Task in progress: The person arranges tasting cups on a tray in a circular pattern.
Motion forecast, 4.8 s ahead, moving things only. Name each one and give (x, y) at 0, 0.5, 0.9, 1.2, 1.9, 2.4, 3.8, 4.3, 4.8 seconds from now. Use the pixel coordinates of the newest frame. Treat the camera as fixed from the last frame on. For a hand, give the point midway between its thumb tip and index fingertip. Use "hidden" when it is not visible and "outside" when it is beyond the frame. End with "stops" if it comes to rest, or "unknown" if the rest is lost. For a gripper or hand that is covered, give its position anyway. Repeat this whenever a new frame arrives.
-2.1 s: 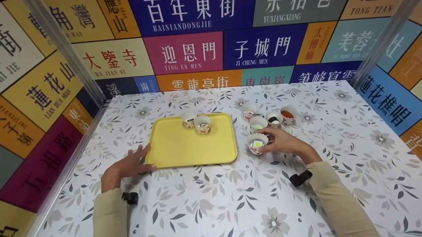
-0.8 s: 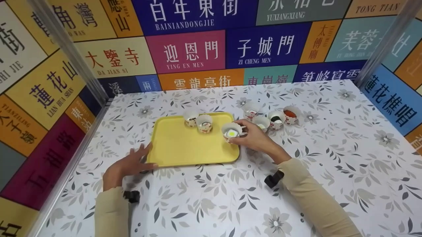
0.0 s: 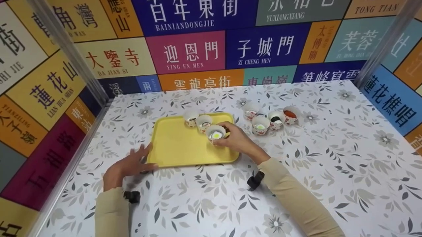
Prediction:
right hand: (219, 132) (214, 133) (213, 133) (213, 134) (214, 133) (213, 132) (214, 133) (219, 129) (234, 120)

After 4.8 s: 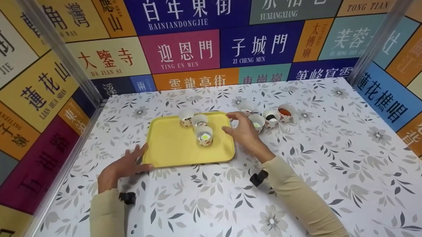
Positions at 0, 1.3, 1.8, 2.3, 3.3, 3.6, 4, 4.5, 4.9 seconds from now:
right hand: (229, 119) (285, 102) (291, 103) (292, 107) (291, 106) (290, 108) (290, 108) (293, 107) (296, 102)

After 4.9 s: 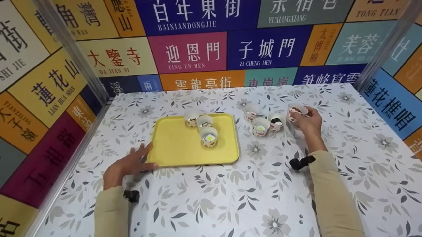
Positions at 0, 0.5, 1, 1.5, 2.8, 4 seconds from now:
floral paper cup with red contents: (297, 113) (293, 106) (284, 106) (276, 106) (230, 123) (202, 143)
right hand: (301, 106) (298, 98) (288, 98) (277, 100) (233, 117) (202, 139)

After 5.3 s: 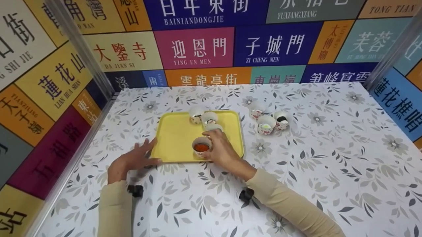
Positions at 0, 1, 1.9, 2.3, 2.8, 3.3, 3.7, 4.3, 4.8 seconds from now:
right hand: (205, 141) (217, 127) (253, 111) (267, 105) (281, 103) (287, 108) (287, 113) (285, 115) (284, 116)

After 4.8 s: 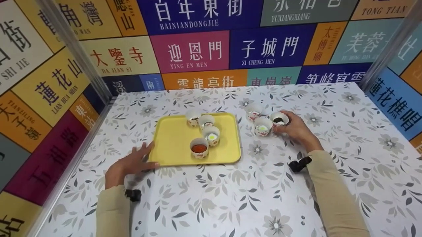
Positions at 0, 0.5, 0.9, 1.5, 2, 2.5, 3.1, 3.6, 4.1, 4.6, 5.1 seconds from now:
floral paper cup with black and white contents: (280, 121) (281, 119) (282, 115) (275, 111) (265, 112) (254, 116) (227, 125) (212, 127) (198, 126) (187, 130) (181, 132)
right hand: (280, 117) (282, 115) (283, 111) (276, 105) (266, 107) (253, 112) (228, 121) (213, 123) (198, 122) (188, 125) (184, 130)

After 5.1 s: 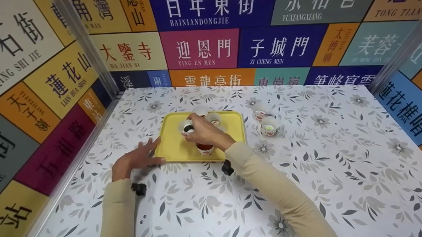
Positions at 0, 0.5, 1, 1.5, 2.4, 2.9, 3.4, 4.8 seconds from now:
floral paper cup with black and white contents: (188, 129) (187, 138) stops
right hand: (191, 127) (191, 131) (192, 127) (205, 119) (238, 117) (257, 115) (268, 116) (273, 122)

